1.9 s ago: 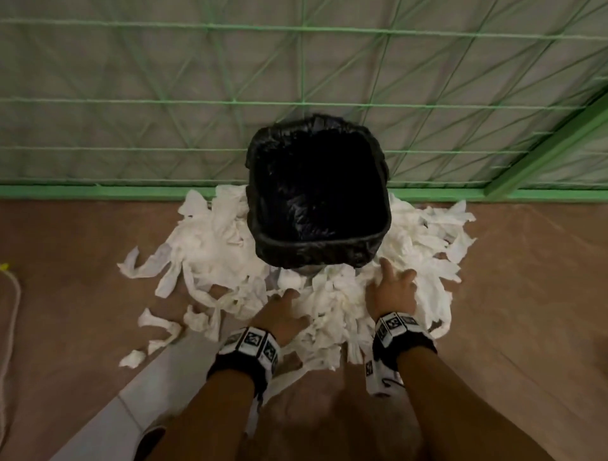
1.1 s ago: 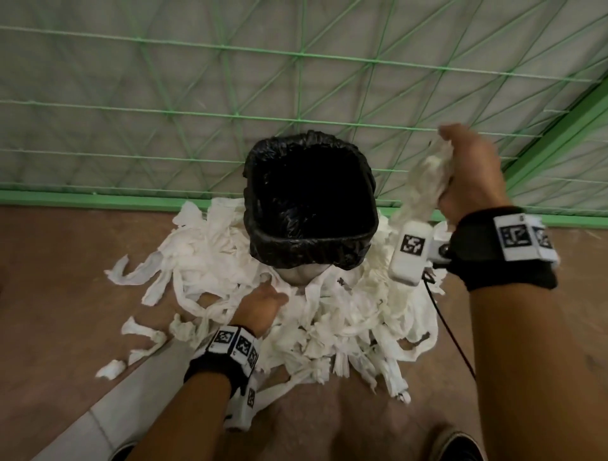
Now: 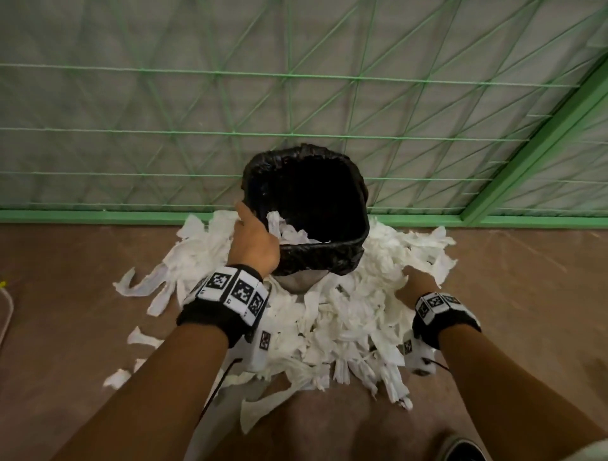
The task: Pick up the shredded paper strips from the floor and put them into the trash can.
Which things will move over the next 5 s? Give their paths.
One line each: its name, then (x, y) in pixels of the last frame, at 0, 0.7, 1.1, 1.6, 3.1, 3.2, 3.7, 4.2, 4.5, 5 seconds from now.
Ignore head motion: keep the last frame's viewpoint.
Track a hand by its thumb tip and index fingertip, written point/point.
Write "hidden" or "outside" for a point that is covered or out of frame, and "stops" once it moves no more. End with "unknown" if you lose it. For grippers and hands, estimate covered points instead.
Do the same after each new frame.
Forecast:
thin white paper strips: (409, 266) (407, 152) (335, 63) (302, 198) hidden hidden hidden hidden hidden hidden
long white paper strip: hidden hidden hidden hidden (359, 203) (361, 202) (317, 196) hidden hidden hidden
long wide white paper strip: hidden hidden hidden hidden hidden hidden hidden (277, 315) (269, 269) (272, 168)
left hand: (263, 234)/(242, 202) (246, 291)/(241, 271) (226, 259)/(221, 253) (202, 251)/(205, 228) (243, 273)/(240, 268) (280, 322)/(282, 302) (283, 332)/(290, 324) (271, 288)/(271, 290) (292, 223)/(293, 219) (257, 73)/(246, 67)
right hand: (400, 290)/(403, 276) (429, 127)/(431, 135) (362, 33)/(347, 48) (312, 154)/(306, 160) (406, 180)/(391, 169) (395, 215)/(383, 196) (373, 170)/(361, 147) (356, 306)/(358, 293) (392, 249)/(397, 244) (412, 55)/(408, 90)

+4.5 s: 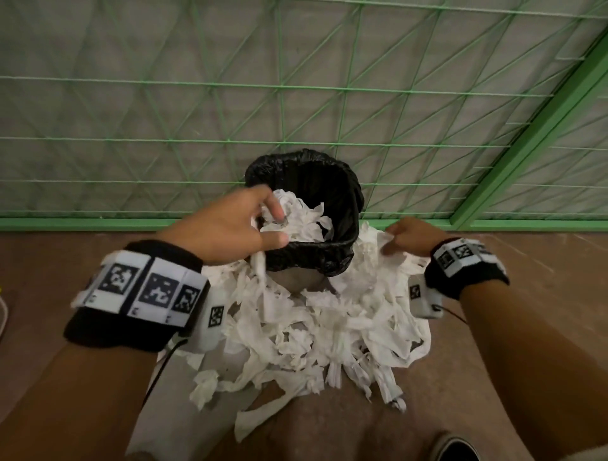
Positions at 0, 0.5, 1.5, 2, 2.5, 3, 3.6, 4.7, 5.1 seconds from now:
long wide white paper strip: (260, 266) (263, 170) (258, 214) (258, 214) (258, 214) (258, 214) (258, 214) hidden hidden
twisted white paper strips: hidden hidden (372, 263) (398, 171) (311, 111) hidden hidden hidden hidden
wide white paper piece: hidden hidden hidden hidden hidden hidden (316, 323) (296, 196) (297, 169)
long white paper strip: hidden hidden hidden hidden hidden hidden (363, 328) (355, 114) (307, 204)
left hand: (283, 224)/(284, 220) (249, 84)/(239, 79) (228, 258)/(227, 249) (237, 311)/(233, 306) (216, 313)/(221, 295) (240, 153)/(260, 138) (317, 316)/(316, 311) (272, 207)/(293, 197) (279, 169)/(275, 184)
right hand: (382, 251)/(387, 245) (391, 68)/(388, 99) (368, 262)/(369, 258) (415, 121)/(421, 123) (329, 40)/(329, 80) (383, 176)/(379, 182) (380, 334)/(384, 330) (399, 33)/(377, 51) (321, 164)/(313, 171)

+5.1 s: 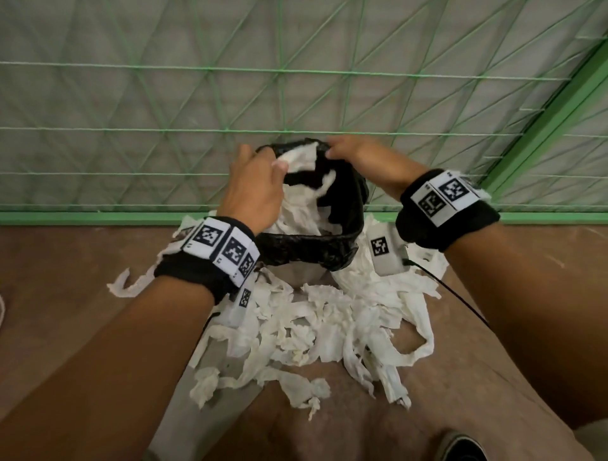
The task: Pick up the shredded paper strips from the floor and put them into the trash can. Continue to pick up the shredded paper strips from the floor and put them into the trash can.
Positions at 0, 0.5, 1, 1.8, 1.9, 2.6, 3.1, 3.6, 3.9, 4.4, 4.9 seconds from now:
white paper strip: hidden hidden (378, 255) (316, 182) (301, 201) hidden hidden hidden hidden hidden hidden
short white paper strip: hidden hidden hidden hidden hidden (364, 251) (396, 114) (285, 216) (285, 216) hidden hidden
broad white paper strips: hidden hidden hidden hidden hidden hidden hidden hidden (404, 271) (421, 195) (356, 94)
left hand: (279, 158)/(275, 174) (268, 229)/(267, 241) (320, 331)/(345, 301) (301, 299)/(319, 294) (313, 296)/(308, 305) (287, 198)/(304, 172) (214, 198)/(217, 193) (252, 304)/(248, 287) (245, 303)/(247, 291) (229, 281)/(224, 273) (216, 288)/(225, 295)
right hand: (325, 152)/(315, 160) (367, 286)/(373, 261) (374, 250)/(378, 257) (326, 142)/(321, 151) (359, 146)/(352, 149) (366, 253)/(368, 252) (424, 72)/(416, 81) (399, 235)/(402, 240) (401, 263)/(405, 269) (419, 137)/(424, 161) (397, 9)/(383, 21)

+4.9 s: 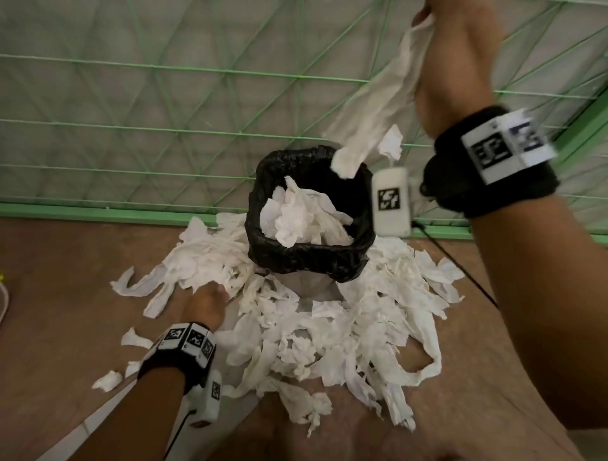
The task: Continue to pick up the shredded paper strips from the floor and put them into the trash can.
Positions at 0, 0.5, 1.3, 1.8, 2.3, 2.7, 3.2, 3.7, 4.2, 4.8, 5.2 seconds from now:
broad white paper strips: (378, 103) (352, 184) stops
bunch of white paper strips: hidden hidden (390, 271) (431, 145) (322, 172) (319, 214) (319, 214) (319, 214) hidden hidden hidden
small white paper wad: hidden hidden hidden hidden hidden hidden (194, 197) (301, 168) hidden hidden hidden
bunch of white paper strips: hidden hidden hidden hidden hidden hidden (372, 283) (403, 256) (432, 84) (311, 216) (311, 216)
left hand: (220, 293)/(229, 300) (218, 327)/(216, 317) (298, 118)/(303, 128) (218, 168)/(234, 154) (241, 286)/(236, 268) (206, 275)/(208, 260) (197, 205)/(196, 195) (285, 162)/(288, 172) (302, 219)/(313, 212) (229, 285)/(238, 274) (281, 381)/(290, 349)
right hand: (425, 18)/(410, 30) (399, 163)/(400, 168) (392, 264)/(389, 274) (449, 124)/(446, 116) (322, 153)/(309, 146) (402, 227)/(392, 221) (356, 299)/(358, 296) (420, 215)/(427, 230) outside/(489, 7) (339, 138)/(327, 171) (395, 302)/(407, 283)

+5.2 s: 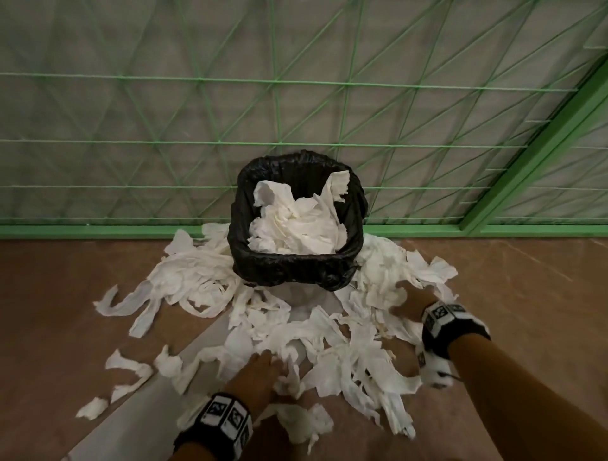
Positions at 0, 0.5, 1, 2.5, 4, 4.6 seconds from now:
small bunch of white paper strips: (391, 295) (399, 243) (409, 109) (301, 215) hidden hidden
long curved white paper strip: (425, 365) (425, 365) (425, 365) (410, 325) (314, 216) (314, 216)
left hand: (275, 397)/(283, 361) (245, 310)/(242, 314) (226, 288)/(228, 291) (182, 260)/(180, 255) (227, 301)/(239, 290) (199, 153)/(231, 173)
right hand: (388, 306)/(399, 285) (399, 234)/(407, 236) (431, 17)/(426, 49) (392, 308)/(414, 305) (377, 295)/(382, 300) (334, 328)/(340, 327)

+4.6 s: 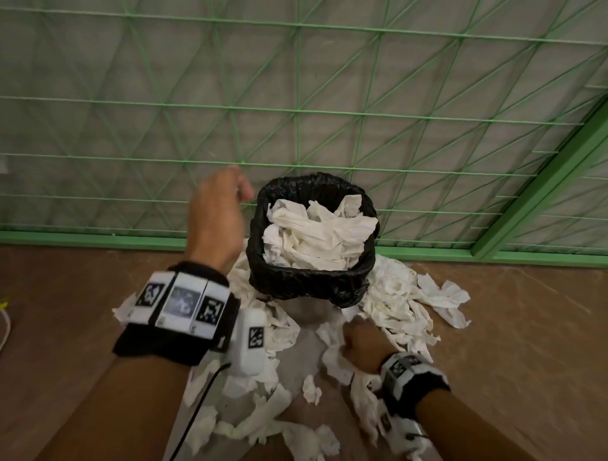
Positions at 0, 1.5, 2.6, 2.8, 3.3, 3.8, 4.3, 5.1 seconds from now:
tangled bunch of white paper strips: (347, 366) (317, 236) hidden hidden hidden hidden hidden hidden
crumpled bunch of white paper strips: hidden (332, 338) (383, 92) (315, 233) (316, 235) hidden hidden hidden
left hand: (231, 173)/(257, 191) (284, 404)/(285, 368) (249, 334)/(244, 343) (234, 319)/(234, 340) (284, 171)/(288, 175) (318, 213)/(316, 177) (320, 451)/(336, 374) (333, 340)/(332, 348)
right hand: (344, 347)/(350, 346) (330, 366)/(320, 337) (399, 64)/(397, 72) (316, 205)/(315, 212) (393, 201)/(378, 192) (371, 414)/(384, 390) (395, 337)/(384, 321) (329, 253)/(326, 257)

